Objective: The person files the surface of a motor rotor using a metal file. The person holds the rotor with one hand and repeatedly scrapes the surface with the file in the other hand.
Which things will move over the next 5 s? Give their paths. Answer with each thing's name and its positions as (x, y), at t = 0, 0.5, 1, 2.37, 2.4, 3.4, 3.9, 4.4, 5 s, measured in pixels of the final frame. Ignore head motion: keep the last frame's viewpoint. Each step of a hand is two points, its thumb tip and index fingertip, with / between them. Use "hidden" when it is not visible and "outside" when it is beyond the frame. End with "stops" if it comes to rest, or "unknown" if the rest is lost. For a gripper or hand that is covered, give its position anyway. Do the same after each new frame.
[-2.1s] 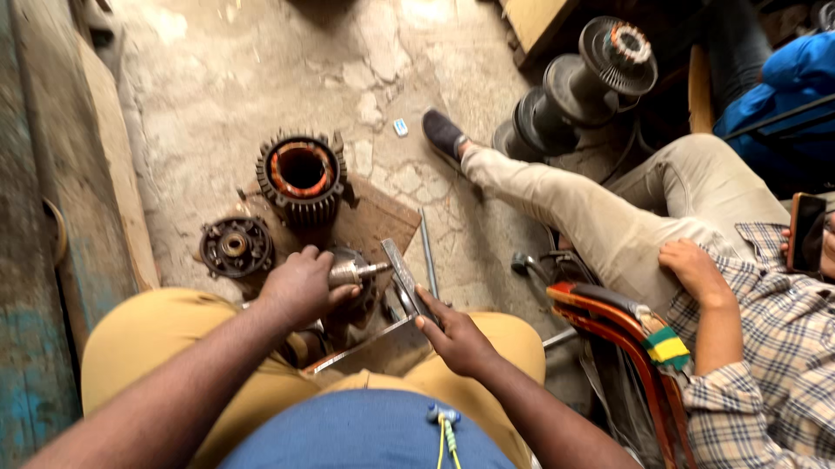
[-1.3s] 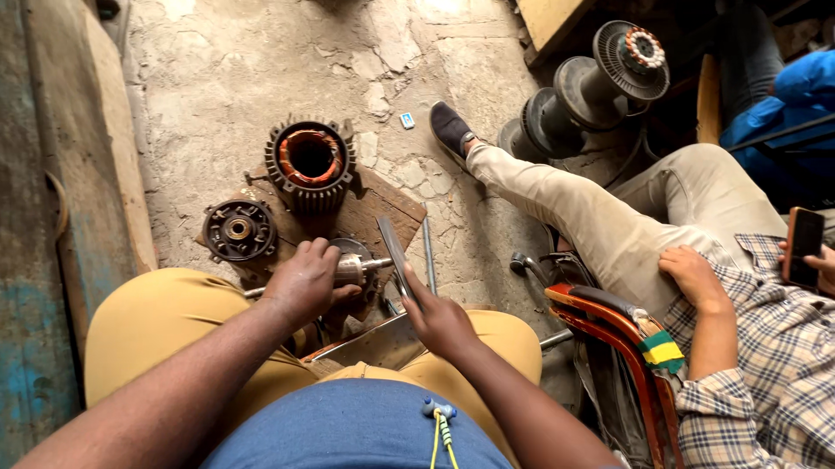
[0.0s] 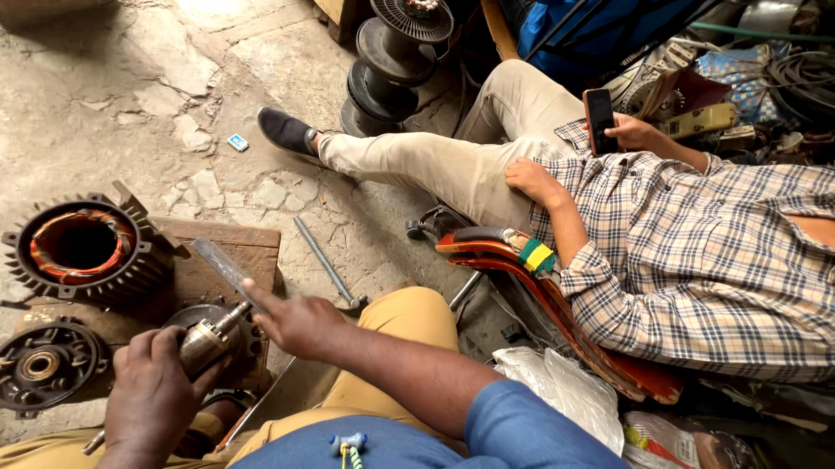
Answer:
flat metal file: (235, 275) (269, 323) (274, 329) (298, 322) (299, 327) (294, 346) (270, 341) (276, 351) (241, 322)
silver motor rotor with shaft: (198, 347) (196, 351) (195, 353) (205, 347) (205, 348) (210, 357) (213, 358) (216, 356) (203, 360)
left hand: (219, 371)/(174, 333) (214, 373)/(181, 329) (214, 365)/(176, 333) (220, 376)/(191, 335) (220, 376)/(191, 334) (239, 380)/(191, 349) (235, 385)/(196, 345) (236, 384)/(197, 347) (231, 381)/(184, 354)
right hand: (258, 325)/(252, 286) (294, 371)/(281, 326) (300, 380)/(289, 332) (328, 359)/(319, 323) (332, 367)/(322, 331) (330, 396)/(319, 349) (305, 386)/(293, 341) (304, 396)/(292, 346) (268, 367)/(258, 321)

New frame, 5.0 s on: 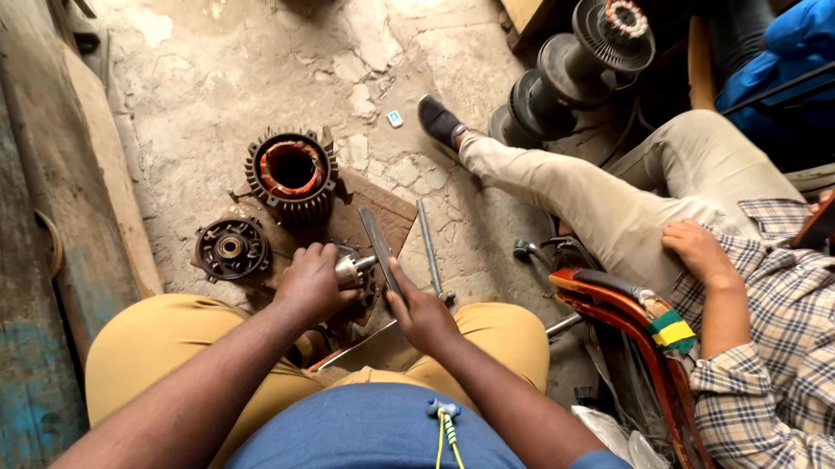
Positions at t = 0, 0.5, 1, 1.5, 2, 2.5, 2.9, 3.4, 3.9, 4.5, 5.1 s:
flat metal file: (382, 253) (380, 264) (390, 265) (393, 285) (394, 274) (386, 269) (389, 246) (389, 248) (395, 248) (383, 224) (389, 220)
right hand: (390, 299)/(393, 258) (386, 311)/(393, 270) (394, 313)/(404, 272) (404, 329)/(410, 290) (413, 328)/(414, 286) (402, 320)/(403, 274) (402, 295)/(406, 255) (395, 292)/(402, 253) (399, 287)/(409, 248) (393, 263)/(398, 229) (394, 262)/(401, 226)

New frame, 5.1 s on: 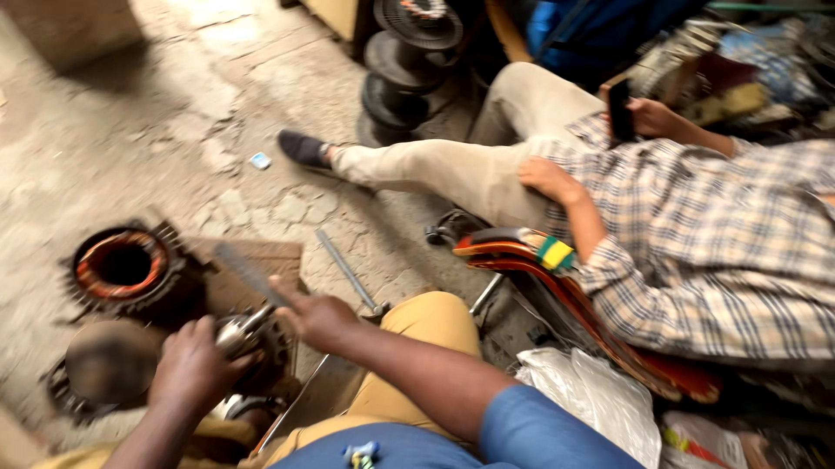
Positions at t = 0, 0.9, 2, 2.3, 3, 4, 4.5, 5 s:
flat metal file: (254, 278) (275, 315) (323, 323) (340, 326) (327, 317) (282, 338) (281, 335) (273, 342)
silver motor rotor with shaft: (232, 339) (217, 349) (224, 356) (247, 356) (234, 362) (230, 356) stops
left hand: (256, 360)/(214, 334) (246, 360)/(200, 346) (247, 378)/(206, 349) (265, 382)/(229, 344) (251, 390)/(216, 349) (251, 378)/(214, 345) stops
right hand: (278, 316)/(272, 277) (300, 346)/(293, 311) (335, 347)/(339, 331) (347, 352)/(352, 333) (345, 351)/(345, 354) (313, 375)/(302, 338) (307, 369)/(299, 331) (304, 371)/(295, 336)

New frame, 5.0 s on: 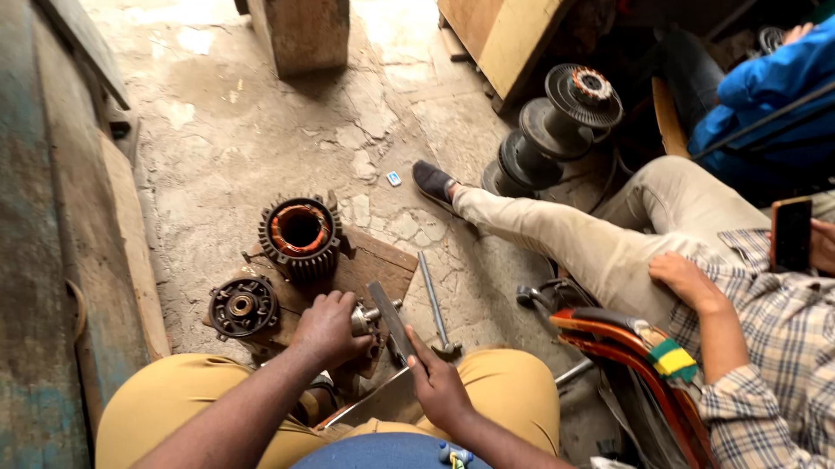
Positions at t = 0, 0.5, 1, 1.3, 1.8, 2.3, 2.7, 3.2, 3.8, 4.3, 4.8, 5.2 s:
flat metal file: (393, 324) (390, 322) (404, 314) (402, 310) (388, 274) (410, 266) (415, 321) (405, 289) (422, 345) (408, 328) (391, 288) (387, 273)
right hand: (411, 361)/(410, 327) (402, 350)/(401, 315) (419, 353)/(419, 320) (421, 348)/(419, 315) (402, 311)/(402, 277) (417, 297)/(421, 267) (430, 358)/(429, 324) (415, 316)/(415, 288) (438, 383)/(437, 352) (423, 363)/(422, 330) (405, 327)/(407, 294) (400, 310)/(402, 278)

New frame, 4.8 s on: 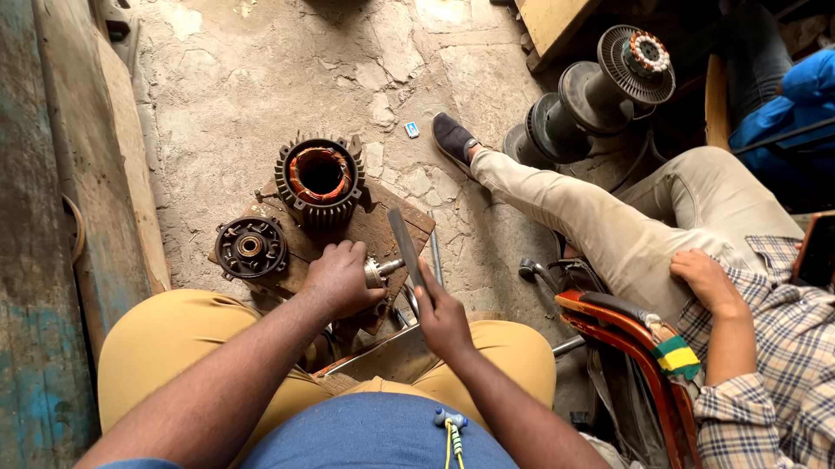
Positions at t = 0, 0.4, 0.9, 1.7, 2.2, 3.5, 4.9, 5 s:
flat metal file: (407, 251) (405, 235) (404, 245) (406, 236) (398, 254) (428, 306) (444, 305) (440, 303)
silver motor rotor with shaft: (370, 274) (371, 270) (370, 271) (369, 271) (371, 272) (363, 263) (353, 256) (353, 256)
left hand: (383, 296)/(359, 254) (383, 297)/(358, 255) (383, 293)/(359, 251) (382, 292)/(358, 250) (382, 292)/(357, 250) (375, 285)/(354, 247) (370, 279)/(343, 239) (369, 279)/(342, 241)
right hand: (417, 292)/(422, 260) (414, 275)/(419, 242) (413, 287)/(419, 253) (412, 272)/(419, 239) (407, 291)/(413, 255) (436, 347)/(441, 311) (443, 346)/(450, 304) (441, 347)/(447, 305)

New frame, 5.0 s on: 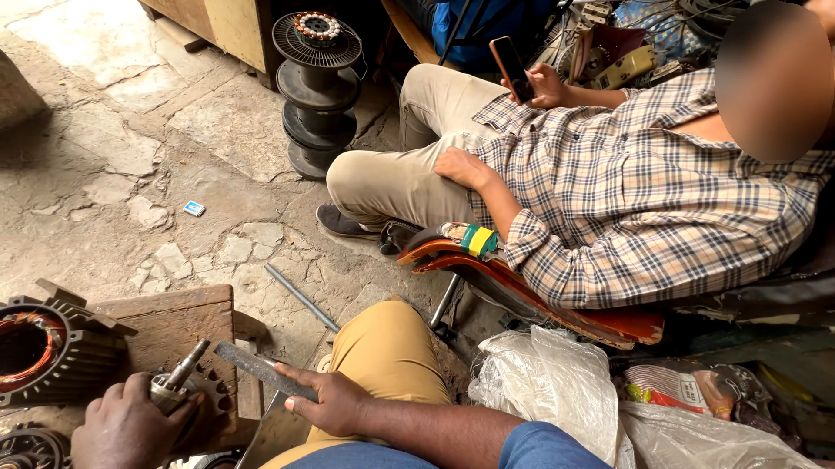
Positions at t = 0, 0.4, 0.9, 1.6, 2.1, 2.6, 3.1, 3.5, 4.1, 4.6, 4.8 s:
flat metal file: (264, 371) (265, 370) (264, 371) (261, 370) (262, 371) (270, 378) (270, 384) (271, 373) (213, 357) (252, 374) (218, 405)
silver motor rotor with shaft: (164, 393) (162, 396) (164, 395) (166, 391) (167, 391) (174, 391) (179, 398) (175, 398) (184, 398) stops
left hand: (197, 400)/(144, 388) (195, 405)/(143, 391) (196, 402)/(141, 393) (198, 399)/(146, 398) (198, 398)/(145, 404) (204, 404)/(149, 392) (216, 404)/(158, 395) (206, 407)/(158, 393) stops
right hand: (289, 409)/(276, 366) (287, 406)/(274, 363) (287, 407)/(274, 364) (287, 406)/(275, 363) (284, 405)/(272, 364) (288, 408)/(277, 368) (295, 414)/(285, 376) (296, 408)/(287, 370) (247, 382)/(230, 349) (284, 401)/(271, 368) (260, 429)/(233, 399)

